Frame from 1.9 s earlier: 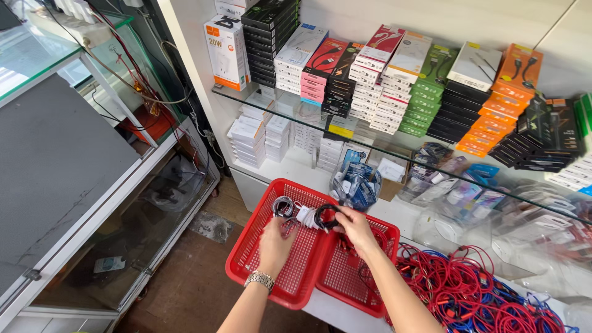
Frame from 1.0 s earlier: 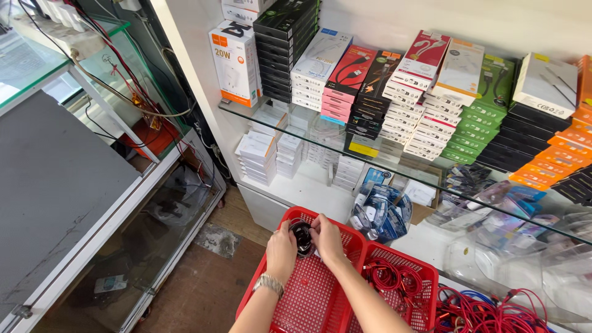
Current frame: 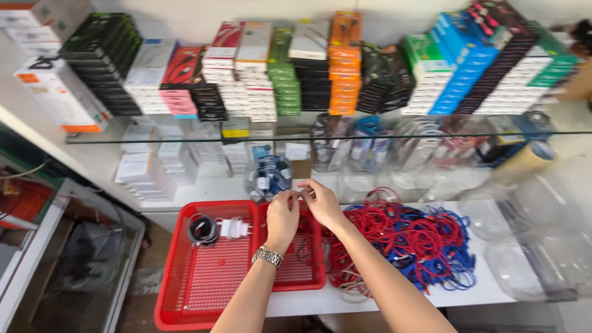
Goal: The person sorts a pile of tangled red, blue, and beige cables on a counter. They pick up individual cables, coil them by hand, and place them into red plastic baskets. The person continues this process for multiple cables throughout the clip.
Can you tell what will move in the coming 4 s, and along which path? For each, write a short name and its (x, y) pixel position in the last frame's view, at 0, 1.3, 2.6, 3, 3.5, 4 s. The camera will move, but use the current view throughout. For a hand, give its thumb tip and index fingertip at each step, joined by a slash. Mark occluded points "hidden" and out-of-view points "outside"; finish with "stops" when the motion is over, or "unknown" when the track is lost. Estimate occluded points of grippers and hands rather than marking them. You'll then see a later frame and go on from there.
red cable: hidden (408, 219) (415, 214) (418, 209) (414, 210) (412, 213)
left hand: (295, 197)/(296, 195) (386, 217)/(391, 213) (435, 232)/(429, 223) (405, 209)/(409, 208) (399, 214)/(401, 210) (403, 217)/(407, 216)
right hand: (302, 193)/(300, 184) (424, 212)/(424, 212) (430, 212)/(422, 208) (444, 234)/(452, 221) (450, 218)/(447, 213) (430, 218)/(421, 222)

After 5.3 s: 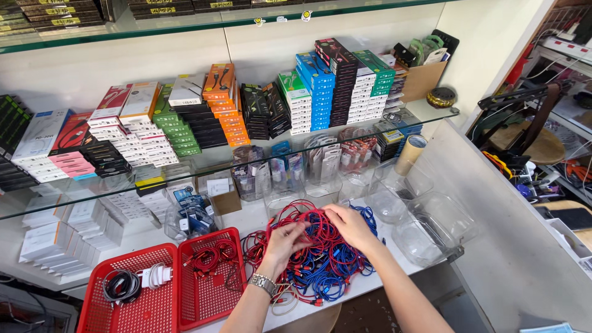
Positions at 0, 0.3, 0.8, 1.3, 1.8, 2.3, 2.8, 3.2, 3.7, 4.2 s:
red cable: (314, 220) (316, 218) (311, 217) (273, 211) (290, 218) (310, 209) (308, 190) (297, 180) (303, 216) (269, 210)
left hand: (301, 226)/(308, 224) (304, 209)/(309, 211) (263, 205)/(264, 207) (257, 213)/(261, 212) (281, 199)/(285, 198) (290, 215)/(295, 219) (282, 210)/(290, 222) (297, 172)/(307, 175) (296, 216)/(301, 234) (280, 210)/(281, 217)
right hand: (328, 214)/(325, 208) (329, 224)/(328, 226) (350, 239)/(352, 230) (350, 206)/(351, 217) (309, 232)/(303, 231) (325, 201)/(326, 196) (352, 162)/(346, 168) (281, 253)/(276, 263) (336, 190)/(332, 193) (296, 241)/(293, 249)

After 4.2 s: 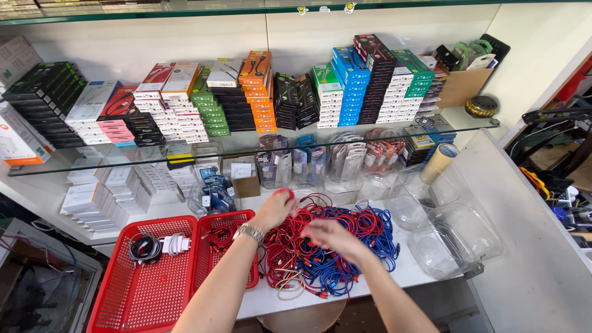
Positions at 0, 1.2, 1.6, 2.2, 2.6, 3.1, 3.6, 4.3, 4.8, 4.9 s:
red cable: (285, 197) (328, 180) (304, 202) (284, 166) (293, 206) (279, 188) (295, 202) (310, 206) (270, 223) (257, 220)
left hand: (296, 198)/(296, 206) (321, 162)/(327, 172) (299, 201)/(285, 217) (295, 169)/(297, 177) (300, 201)/(291, 215) (293, 188)/(288, 194) (301, 191)/(304, 197) (309, 206)/(313, 202) (271, 232)/(270, 218) (259, 228)/(255, 215)
right hand: (308, 231)/(304, 239) (322, 191)/(318, 196) (323, 199)/(320, 199) (298, 210)/(292, 212) (328, 187)/(325, 187) (298, 205)/(296, 206) (308, 192)/(294, 187) (315, 207)/(308, 201) (274, 222)/(277, 212) (262, 220)/(263, 212)

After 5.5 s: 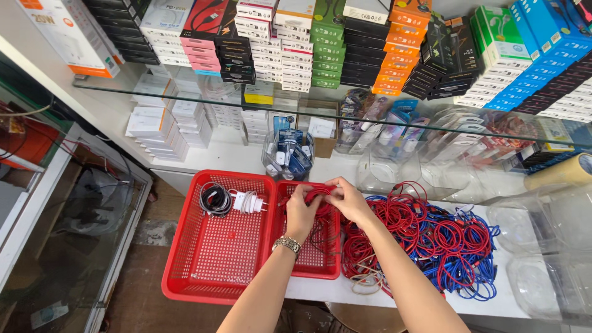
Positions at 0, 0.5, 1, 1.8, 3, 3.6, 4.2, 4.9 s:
red cable: (319, 193) (315, 205) (318, 209) stops
thin dark braided cable: (321, 239) (321, 239) (326, 245) (387, 219) (529, 221) (468, 238) (461, 244) (443, 245)
left hand: (320, 198)/(310, 190) (306, 227)/(305, 200) (318, 258)/(324, 237) (395, 187)/(401, 193) (516, 296)/(503, 296) (429, 206)/(448, 212) (452, 238)/(453, 246) (436, 223)/(442, 235)
right hand: (326, 198)/(328, 188) (328, 200)/(325, 188) (339, 208)/(343, 203) (388, 248)/(374, 235) (524, 192)/(508, 191) (531, 264)/(499, 250) (481, 236)/(478, 240) (461, 238)/(460, 231)

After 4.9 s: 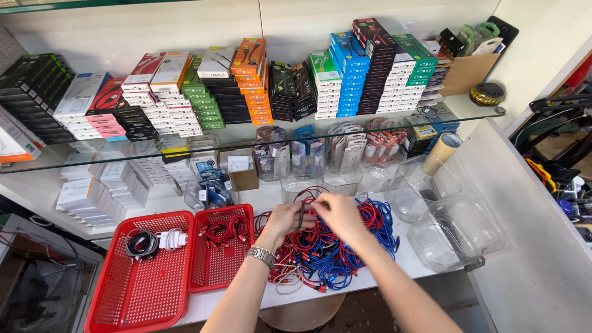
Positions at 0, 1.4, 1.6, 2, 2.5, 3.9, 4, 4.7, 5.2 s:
thin dark braided cable: (302, 214) (295, 219) (285, 224) (235, 227) (178, 258) stops
beige cable: (288, 279) (288, 279) (288, 279) (288, 279) (288, 279) (288, 279) (288, 279) (289, 277) (310, 202)
left hand: (301, 201)/(312, 210) (291, 213)/(296, 223) (279, 217)/(282, 233) (218, 229)/(223, 225) (164, 261)/(164, 259) (258, 206)/(261, 204) (275, 205)/(277, 203) (275, 210)/(279, 208) (290, 213)/(300, 220)
right hand: (315, 205)/(317, 201) (299, 222)/(290, 209) (283, 224)/(275, 218) (237, 222)/(235, 223) (178, 252)/(179, 248) (266, 216)/(264, 215) (290, 214)/(288, 211) (292, 270)/(294, 264) (305, 177)/(305, 186)

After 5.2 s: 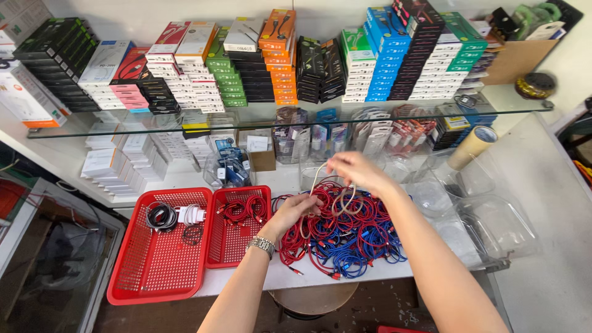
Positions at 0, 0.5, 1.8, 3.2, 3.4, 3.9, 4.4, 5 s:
beige cable: (333, 190) (365, 160) (368, 162) (331, 155) (326, 193) (335, 169) (313, 187) (304, 199)
left hand: (311, 198)/(320, 206) (308, 200)/(305, 195) (305, 175)/(310, 176) (267, 166)/(273, 166) (305, 164)/(309, 169) (298, 172)/(308, 183) (306, 179)/(313, 187) (302, 153)/(315, 156)
right hand: (331, 163)/(329, 172) (386, 133)/(376, 138) (453, 148)/(446, 143) (388, 194)/(384, 173) (343, 197)/(339, 193) (344, 160)/(336, 163) (327, 198)/(319, 207) (311, 223)/(301, 238)

